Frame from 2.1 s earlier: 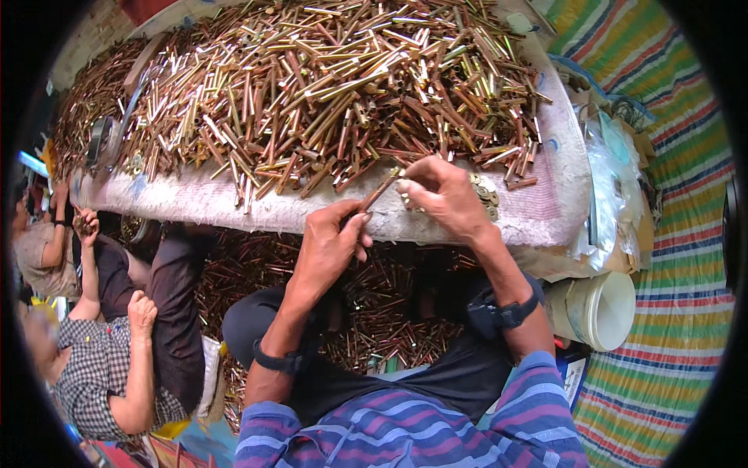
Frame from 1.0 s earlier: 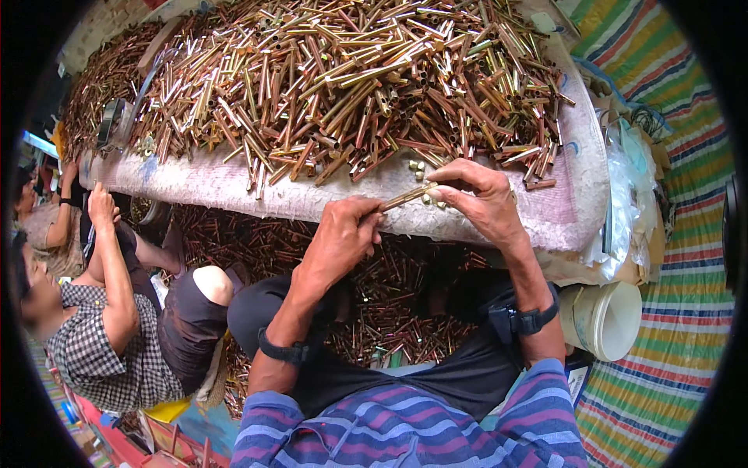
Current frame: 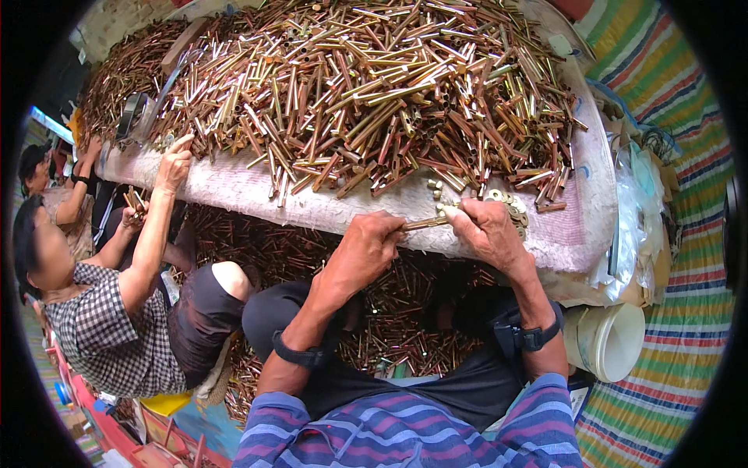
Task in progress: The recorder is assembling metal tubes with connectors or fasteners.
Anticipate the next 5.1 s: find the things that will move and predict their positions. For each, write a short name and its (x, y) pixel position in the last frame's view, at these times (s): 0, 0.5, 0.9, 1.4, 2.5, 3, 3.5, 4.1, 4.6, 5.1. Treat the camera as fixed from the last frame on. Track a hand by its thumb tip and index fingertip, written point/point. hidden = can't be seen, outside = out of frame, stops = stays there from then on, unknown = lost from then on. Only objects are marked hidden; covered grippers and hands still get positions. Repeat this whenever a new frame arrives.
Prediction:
long metal bolt: hidden hidden hidden hidden hidden (422, 146) (393, 198) (416, 210) (428, 224) (430, 212)
flat metal washer: hidden hidden hidden hidden hidden hidden hidden (482, 205) (442, 210) (417, 225)
left hand: (396, 232)/(403, 224) (395, 232)/(400, 224) (398, 238)/(403, 228) (402, 238)/(407, 229) (407, 232)/(398, 225) (410, 210)/(414, 205) (400, 199)/(409, 214) (422, 231)/(416, 242) (418, 243)/(416, 238) (413, 238)/(416, 232)
right hand: (450, 219)/(459, 217) (445, 215)/(453, 221) (443, 219)/(455, 227) (455, 221)/(460, 233) (424, 101)/(423, 86) (433, 176)/(434, 174) (477, 223)/(483, 206) (480, 212)/(483, 212) (452, 208)/(441, 200) (446, 215)/(436, 200)

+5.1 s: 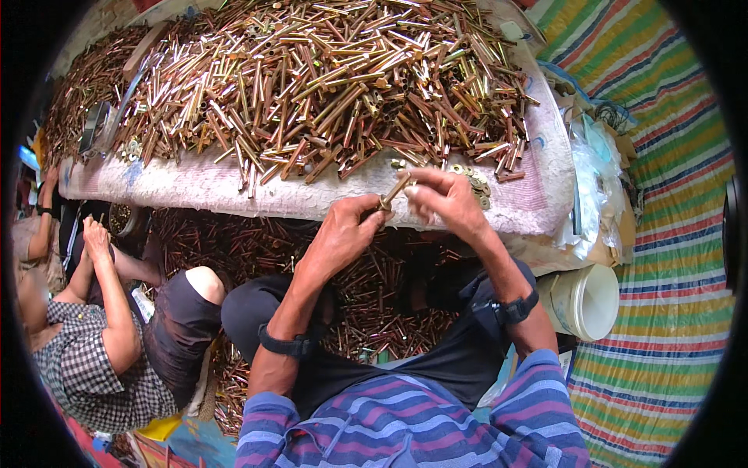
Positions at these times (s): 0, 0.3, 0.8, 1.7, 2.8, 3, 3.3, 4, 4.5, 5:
long metal bolt: (396, 190) (389, 184) (388, 185) (384, 188) (381, 186) (384, 184) (384, 185) (390, 197) (394, 206) (406, 205)
metal tube sleeve: hidden hidden (421, 149) (423, 171) (383, 184) (385, 183) (385, 184) (390, 197) (394, 206) (406, 205)
small brass nut: hidden hidden hidden hidden hidden hidden (407, 174) (417, 188) (420, 196) (434, 196)
left hand: (383, 216)/(384, 211) (378, 209)/(379, 208) (378, 211)/(381, 209) (364, 211)/(365, 203) (364, 201)/(366, 196) (366, 204)/(368, 198) (366, 203)/(368, 199) (370, 211)/(376, 202) (372, 218)/(375, 209) (382, 207)/(385, 218)
right hand: (412, 190)/(400, 178) (415, 155)/(422, 146) (438, 161)/(439, 163) (451, 165)/(447, 162) (397, 167)/(400, 157) (394, 166)/(401, 160) (411, 173)/(413, 168) (422, 192)/(422, 178) (425, 199)/(428, 190) (438, 198)/(433, 198)

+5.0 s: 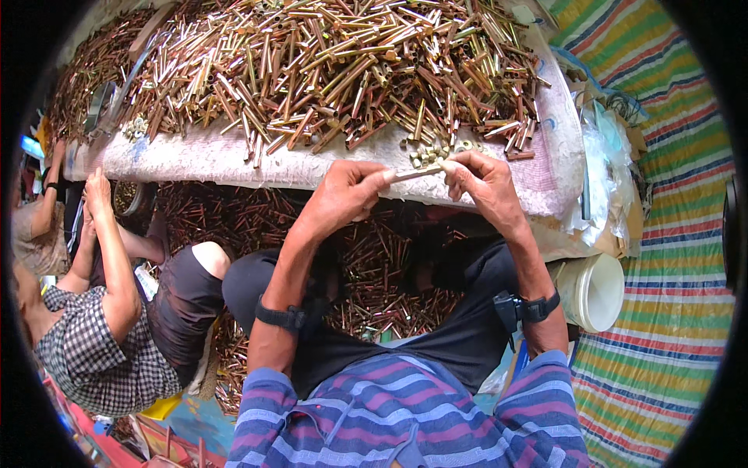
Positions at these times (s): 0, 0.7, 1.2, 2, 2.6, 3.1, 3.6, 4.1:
long metal bolt: (416, 174) (386, 170) (391, 184) (383, 192) (381, 190) (383, 193) (393, 219) hidden
metal tube sleeve: (416, 174) (386, 170) (391, 184) (383, 192) (381, 190) (383, 193) hidden hidden
small brass nut: (444, 167) (419, 171) hidden hidden hidden hidden hidden hidden
left hand: (391, 175)/(394, 188) (362, 144)/(363, 166) (368, 153)/(368, 180) (361, 164)/(362, 187) (359, 163)/(363, 189) (361, 162)/(362, 194) (403, 212)/(387, 215) (396, 207)/(385, 197)
right hand: (448, 168)/(443, 169) (423, 178)/(423, 170) (427, 183)/(420, 201) (411, 196)/(409, 213) (411, 184)/(411, 211) (411, 184)/(419, 227) (405, 80)/(404, 74) (392, 55)/(397, 47)

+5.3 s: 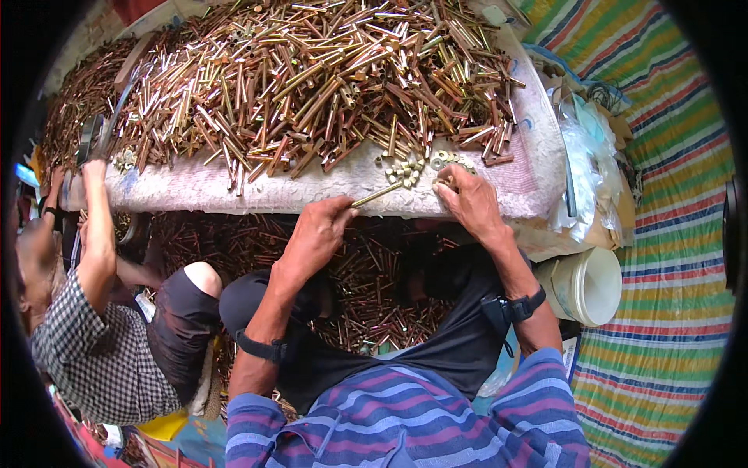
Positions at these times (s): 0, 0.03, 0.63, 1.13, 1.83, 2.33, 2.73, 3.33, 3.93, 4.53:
long metal bolt: (376, 195) (377, 194) (386, 194) (377, 178) (374, 178) (380, 183) (379, 180) (365, 174) (376, 181) (382, 190)
flat metal washer: (445, 179) (445, 179) (407, 177) (367, 190) (366, 186) (373, 191) hidden hidden hidden hidden
metal tube sleeve: hidden hidden hidden hidden (410, 132) (414, 146) (379, 180) (365, 174) (376, 181) (382, 190)
left hand: (355, 210)/(353, 204) (355, 210)/(352, 205) (371, 211)/(369, 214) (365, 203)/(370, 205) (361, 204)/(366, 209) (367, 208)/(371, 213) (368, 204)/(371, 196) (357, 199)/(363, 203) (363, 203)/(368, 208) (364, 207)/(367, 207)
right hand: (441, 187)/(445, 176) (441, 187)/(445, 177) (417, 173)/(408, 169) (402, 165)/(393, 156) (403, 136)/(401, 146) (406, 153)/(404, 159) (369, 198)/(375, 198) (385, 168)/(388, 152) (408, 169)/(402, 158) (409, 179)/(403, 166)

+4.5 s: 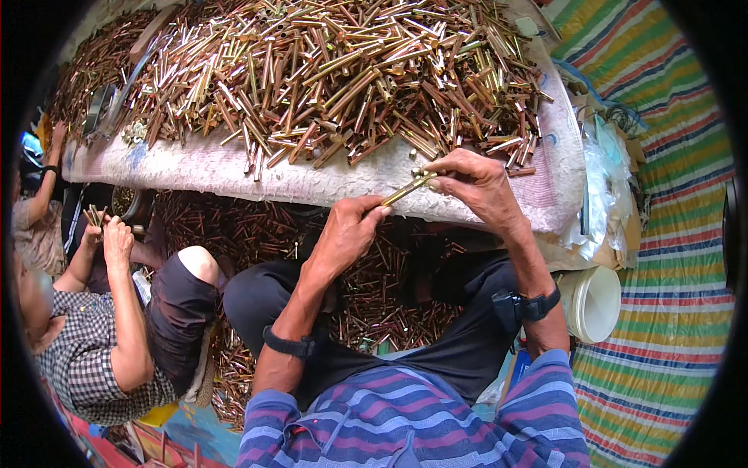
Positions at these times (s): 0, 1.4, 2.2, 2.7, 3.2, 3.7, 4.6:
long metal bolt: (406, 191) (414, 221) hidden hidden hidden hidden hidden
metal tube sleeve: (406, 191) (414, 221) hidden hidden hidden hidden hidden
long metal bolt: hidden hidden hidden (359, 81) (419, 180) (403, 188) (409, 192)
left hand: (385, 207)/(387, 206) (402, 234)/(396, 223) (389, 221)/(384, 217) (384, 213)/(380, 207) (407, 220)/(407, 198) (390, 211)/(385, 229) (392, 214)/(389, 224)
right hand: (435, 183)/(431, 169) (433, 201)/(453, 230) (366, 98)/(366, 92) (370, 82)/(381, 79) (419, 186)/(416, 183) (489, 179)/(493, 170) (445, 176)/(439, 176)

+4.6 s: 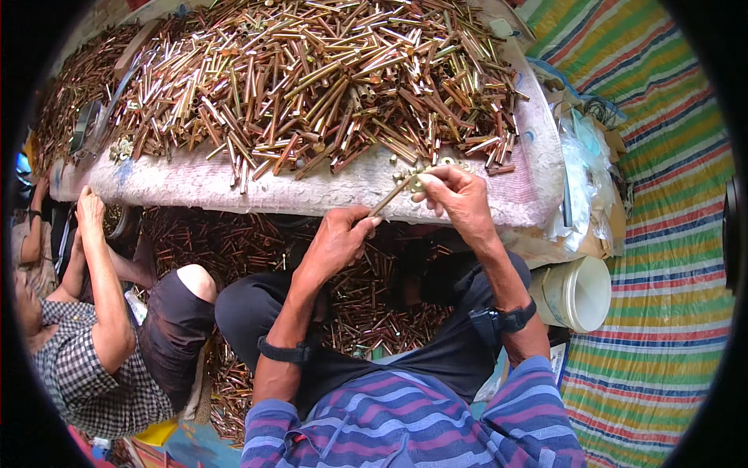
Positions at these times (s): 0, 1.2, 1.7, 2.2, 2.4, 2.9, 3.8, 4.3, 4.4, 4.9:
long metal bolt: (392, 197) (376, 183) (373, 182) (381, 186) (383, 185) (382, 193) (375, 180) (384, 186) stops
flat metal washer: (417, 174) (363, 202) (361, 202) (367, 205) (369, 203) (370, 207) hidden hidden hidden hidden
metal tube sleeve: hidden hidden (397, 143) (412, 141) (421, 139) (384, 192) (375, 180) (384, 186) stops
left hand: (376, 219)/(374, 229) (364, 209)/(366, 218) (363, 207)/(363, 219) (371, 211)/(367, 227) (370, 212)/(367, 226) (372, 215)/(376, 219) (364, 207)/(368, 208) (369, 212)/(373, 214) stops
right hand: (425, 179)/(420, 179) (408, 165)/(410, 157) (410, 156)/(420, 155) (409, 155)/(404, 153) (414, 151)/(407, 153) (396, 176)/(394, 173) (396, 160)/(407, 154) (413, 173)/(406, 160) (415, 172)/(409, 161) (415, 180)/(408, 167)

